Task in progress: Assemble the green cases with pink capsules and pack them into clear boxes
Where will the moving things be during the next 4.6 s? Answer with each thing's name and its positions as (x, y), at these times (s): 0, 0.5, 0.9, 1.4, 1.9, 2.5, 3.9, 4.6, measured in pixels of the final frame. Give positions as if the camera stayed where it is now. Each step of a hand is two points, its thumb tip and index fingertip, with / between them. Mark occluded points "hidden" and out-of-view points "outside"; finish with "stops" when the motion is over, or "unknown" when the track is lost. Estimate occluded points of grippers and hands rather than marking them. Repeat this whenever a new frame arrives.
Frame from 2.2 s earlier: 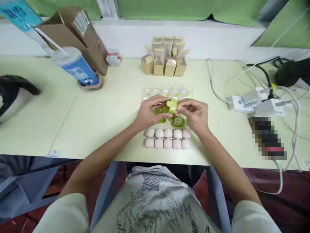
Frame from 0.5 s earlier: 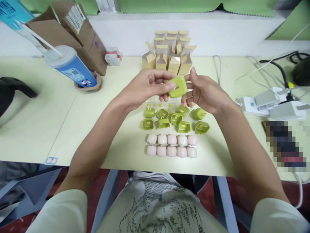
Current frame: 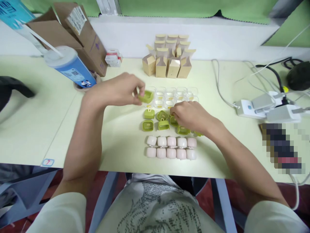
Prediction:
green plastic case: (146, 96) (135, 112) (133, 115) stops
green plastic case: (149, 114) (149, 114) (149, 114) (151, 115) (150, 105) (187, 80) (181, 95) (184, 95)
small gold clip: (149, 108) (149, 108) (149, 108) (149, 105) (148, 101) (175, 79) (174, 97) hidden
left hand: (141, 104)/(140, 99) (131, 116)/(130, 114) (143, 110)/(145, 107) (144, 116)/(146, 111) (146, 101)/(145, 105) (181, 83)/(175, 80) (182, 106)/(171, 86) (193, 106)/(181, 88)
right hand: (180, 113)/(175, 118) (171, 118)/(171, 121) (187, 103)/(187, 110) (203, 99)/(209, 105) (193, 92)/(191, 89) (181, 85)/(187, 73) (179, 105)/(171, 89) (184, 108)/(181, 85)

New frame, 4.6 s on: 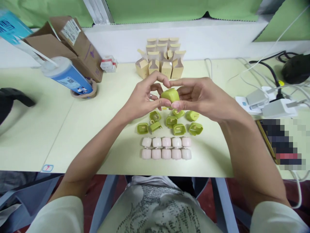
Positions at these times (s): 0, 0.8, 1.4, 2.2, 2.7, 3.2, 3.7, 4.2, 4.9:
green plastic case: (127, 119) (127, 119) (127, 119) (138, 113) (143, 117) (145, 117) (153, 115) stops
green plastic case: (170, 96) (140, 111) (120, 127) (128, 119) (130, 119) (136, 120) (144, 116) stops
green plastic case: (155, 116) (155, 116) (155, 116) (155, 116) (153, 117) (158, 111) (164, 105) (178, 78) (171, 82)
left hand: (179, 107)/(169, 90) (147, 121)/(141, 117) (128, 129)/(119, 115) (135, 122)/(133, 105) (137, 125)/(137, 111) (139, 123)/(142, 115) (143, 121)/(148, 116) (178, 85)/(172, 75) (166, 77)/(162, 84)
right hand: (169, 110)/(167, 87) (204, 94)/(206, 92) (202, 109)/(195, 105) (199, 108)/(196, 102) (163, 124)/(154, 125) (164, 118)/(157, 121) (167, 105)/(166, 109) (178, 78)/(182, 69) (164, 90)/(168, 74)

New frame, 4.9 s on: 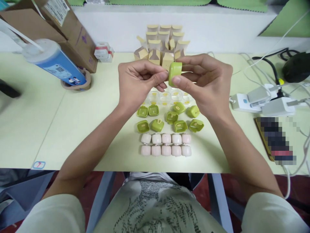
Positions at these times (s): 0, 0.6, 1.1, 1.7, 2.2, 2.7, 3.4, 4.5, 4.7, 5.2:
green plastic case: (175, 74) (175, 82) (171, 85) (172, 82) (172, 85) (154, 67) (170, 97) (164, 110) stops
small gold clip: (167, 72) (169, 72) (171, 72) hidden hidden (205, 101) hidden (203, 102) stops
left hand: (171, 67)/(165, 75) (183, 85)/(159, 88) (180, 87)/(170, 73) (182, 93)/(180, 75) (181, 96)/(178, 78) (164, 80)/(161, 59) (167, 95)/(166, 79) (144, 90)/(150, 84) (149, 88)/(150, 82) (153, 93)/(153, 88)
right hand: (169, 81)/(173, 63) (175, 87)/(169, 67) (173, 87)/(171, 71) (174, 80)/(179, 85) (165, 89)/(175, 86) (209, 102)/(208, 99) (172, 106)/(166, 95) (192, 90)/(182, 86) (185, 89)/(180, 83) (179, 91)/(175, 86)

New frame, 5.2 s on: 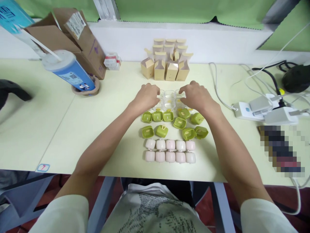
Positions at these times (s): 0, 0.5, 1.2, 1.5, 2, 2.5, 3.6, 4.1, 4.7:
set of clear plastic boxes: (169, 100) (169, 100) (168, 95) (168, 95) (166, 97) (167, 96) stops
left hand: (157, 99)/(158, 95) (155, 99)/(157, 100) (156, 95)/(157, 92) (154, 91)/(153, 88) (150, 93)/(151, 87) (145, 93)/(153, 89) (146, 93)/(154, 88) (147, 92)/(154, 90) (148, 91)/(155, 91)
right hand: (183, 99)/(179, 93) (186, 98)/(180, 95) (179, 92)/(179, 91) (177, 93)/(179, 92) (163, 91)/(157, 89) (161, 90)/(154, 91) (172, 90)/(165, 91) (172, 90)/(165, 90) (164, 93)/(158, 91)

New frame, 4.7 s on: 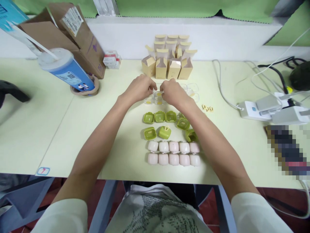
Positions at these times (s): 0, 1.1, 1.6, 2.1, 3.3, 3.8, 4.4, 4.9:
left hand: (150, 91)/(157, 91) (157, 88)/(158, 88) (152, 91)/(156, 86) (153, 88)/(156, 87) (150, 89)/(156, 87) (149, 89)/(155, 86) (150, 90)/(154, 87) (141, 120)/(143, 121)

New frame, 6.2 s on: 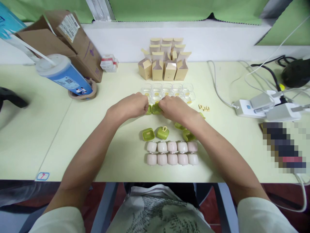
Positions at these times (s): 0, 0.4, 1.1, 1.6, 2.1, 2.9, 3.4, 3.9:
green plastic case: hidden hidden (184, 112) (173, 88) (174, 86) (178, 94) (174, 81) (170, 85)
small gold clip: hidden hidden hidden hidden (184, 88) (187, 98) (178, 99) hidden
left hand: (140, 112)/(140, 114) (142, 112)/(141, 115) (162, 114)/(163, 114) (180, 102)/(175, 78) (184, 98)/(180, 76) (188, 107)/(188, 86) (181, 94)/(178, 70) (179, 94)/(176, 78)
right hand: (167, 107)/(161, 108) (171, 106)/(167, 109) (189, 113)/(183, 111) (179, 98)/(183, 86) (180, 90)/(187, 87) (179, 101)/(173, 83) (176, 82)/(165, 87) (223, 106)/(217, 106)

